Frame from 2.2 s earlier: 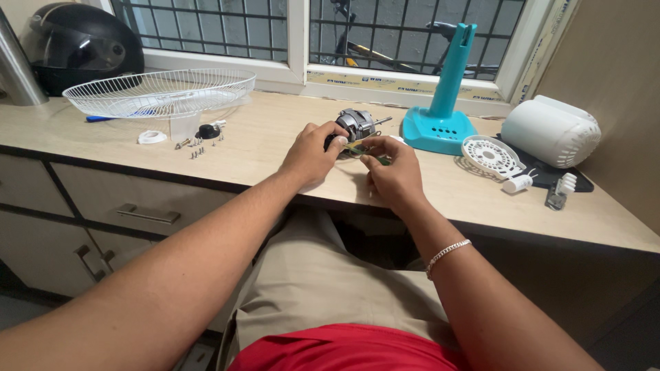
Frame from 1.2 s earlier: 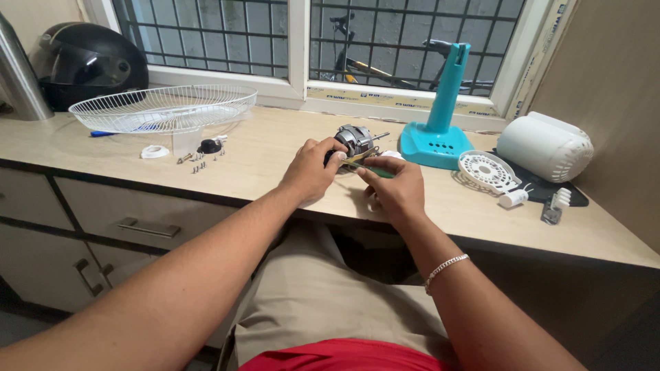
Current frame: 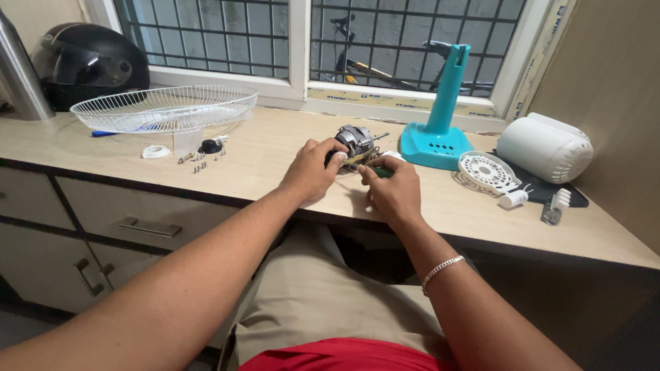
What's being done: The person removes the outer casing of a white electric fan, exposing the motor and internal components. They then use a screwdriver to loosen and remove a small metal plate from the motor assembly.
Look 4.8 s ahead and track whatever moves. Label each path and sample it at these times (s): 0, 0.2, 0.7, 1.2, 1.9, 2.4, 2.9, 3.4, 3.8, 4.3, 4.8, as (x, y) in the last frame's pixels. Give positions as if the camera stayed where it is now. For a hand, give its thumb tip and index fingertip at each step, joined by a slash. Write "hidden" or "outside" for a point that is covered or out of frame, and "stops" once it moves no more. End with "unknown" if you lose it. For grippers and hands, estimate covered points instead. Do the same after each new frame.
right hand: (359, 168)/(364, 173) (359, 169)/(364, 171) (364, 162)/(366, 170) (363, 171)/(365, 167) (361, 168)/(362, 170) (358, 176)/(360, 168) (362, 161)/(362, 175) (357, 174)/(361, 169) (356, 174)/(360, 167) (360, 169)/(363, 168) (371, 158)/(370, 164)

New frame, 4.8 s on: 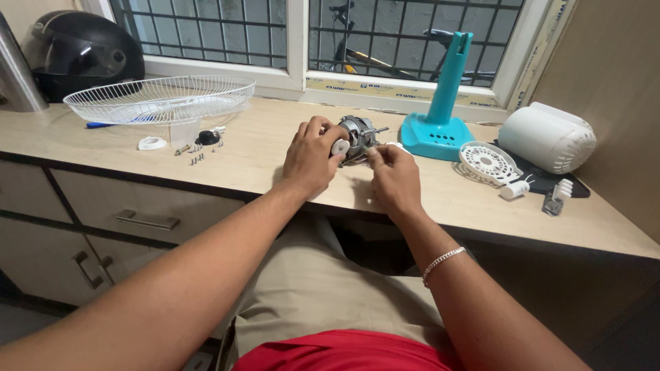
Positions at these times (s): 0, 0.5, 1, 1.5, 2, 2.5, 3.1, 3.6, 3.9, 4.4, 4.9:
green screwdriver: (371, 153) (390, 145) (390, 145) (391, 144) (393, 141) (383, 145) (359, 162) stops
small brass-coloured metal link plate: hidden hidden hidden (337, 166) (334, 160) (342, 163) (342, 160) (345, 159) (347, 160) (291, 161) (255, 155)
left hand: (341, 159)/(344, 139) (329, 153)/(323, 141) (324, 167)/(330, 166) (329, 162)/(321, 162) (327, 157)/(320, 162) (328, 145)/(324, 149) (339, 155)/(342, 154) (336, 158)/(336, 151) (341, 162)/(341, 154) (273, 154)/(266, 152) (228, 153)/(229, 155)
right hand: (370, 147)/(369, 153) (382, 140)/(380, 153) (382, 142)/(381, 154) (383, 141)/(381, 151) (386, 139)/(384, 150) (372, 147)/(377, 154) (347, 171)/(351, 165) stops

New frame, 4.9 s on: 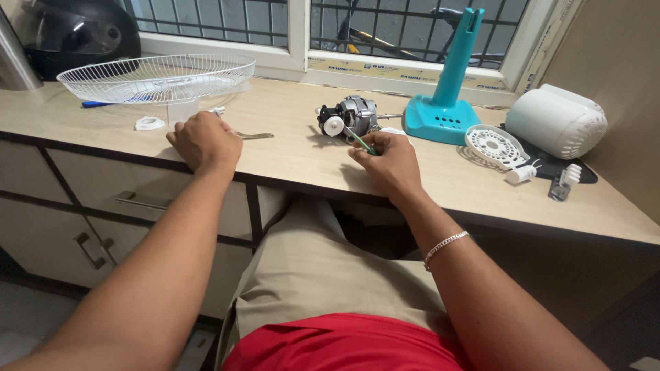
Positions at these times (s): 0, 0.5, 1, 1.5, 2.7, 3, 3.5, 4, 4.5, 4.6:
green screwdriver: (363, 143) (363, 143) (363, 143) (384, 124) (371, 133) (368, 139) (366, 140) (365, 142) (368, 139) (370, 137)
left hand: (227, 134)/(228, 136) (228, 134)/(219, 132) (316, 148)/(299, 135) (342, 133)/(342, 116) (336, 147)/(352, 123) (336, 147)/(350, 126) (336, 147)/(351, 123) (330, 148)/(347, 122) stops
right hand: (350, 151)/(357, 147) (352, 151)/(357, 148) (351, 150)/(356, 148) (384, 128)/(372, 133) (364, 129)/(363, 152) (364, 134)/(365, 151) (361, 135)/(363, 151) (361, 135)/(363, 150) (365, 132)/(363, 154) (371, 127)/(370, 143)

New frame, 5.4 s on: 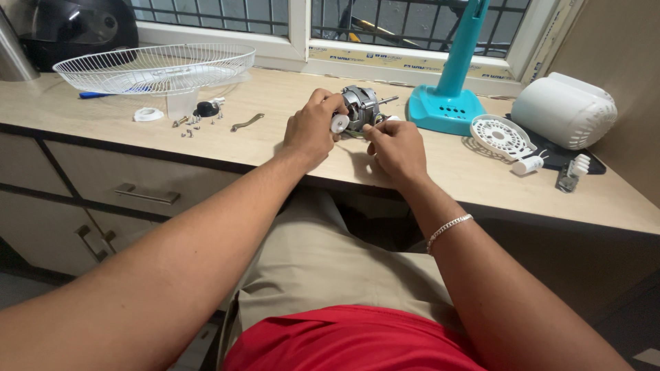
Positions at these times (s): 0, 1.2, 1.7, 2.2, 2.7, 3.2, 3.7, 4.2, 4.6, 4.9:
left hand: (335, 135)/(342, 114) (342, 138)/(348, 110) (343, 138)/(347, 108) (342, 135)/(325, 96) (343, 134)/(327, 112) (345, 134)/(330, 115) stops
right hand: (365, 126)/(367, 139) (365, 121)/(363, 139) (365, 122)/(364, 140) (357, 132)/(363, 137) (355, 133)/(363, 138) (357, 132)/(365, 136) (361, 132)/(363, 132) (360, 138)/(362, 122) (355, 131)/(368, 127) (367, 130)/(368, 137)

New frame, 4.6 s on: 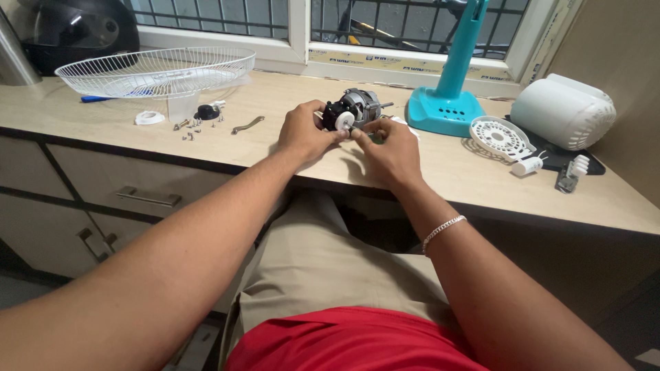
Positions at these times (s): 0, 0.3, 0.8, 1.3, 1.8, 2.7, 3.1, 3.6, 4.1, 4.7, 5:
right hand: (354, 134)/(367, 130) (366, 133)/(368, 140) (357, 137)/(365, 129) (361, 135)/(367, 132) (361, 132)/(362, 127) (371, 129)/(367, 137) (361, 138)/(364, 131) (362, 131)/(371, 133) (364, 137)/(367, 129) (370, 126)/(374, 135) (365, 135)/(367, 131)

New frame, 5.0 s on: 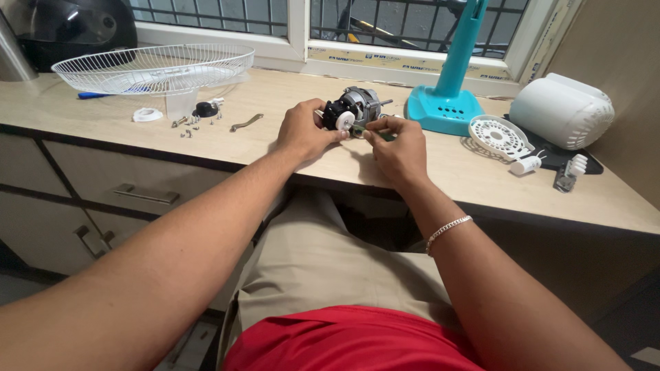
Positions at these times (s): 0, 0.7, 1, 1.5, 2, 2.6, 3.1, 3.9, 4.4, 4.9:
left hand: (346, 138)/(330, 120) (347, 138)/(331, 119) (347, 138)/(332, 119) (347, 138)/(328, 116) (342, 138)/(349, 108) (332, 135)/(346, 113) (330, 131)/(345, 111) (332, 134)/(350, 113) (336, 133)/(348, 113) (337, 137)/(349, 114)

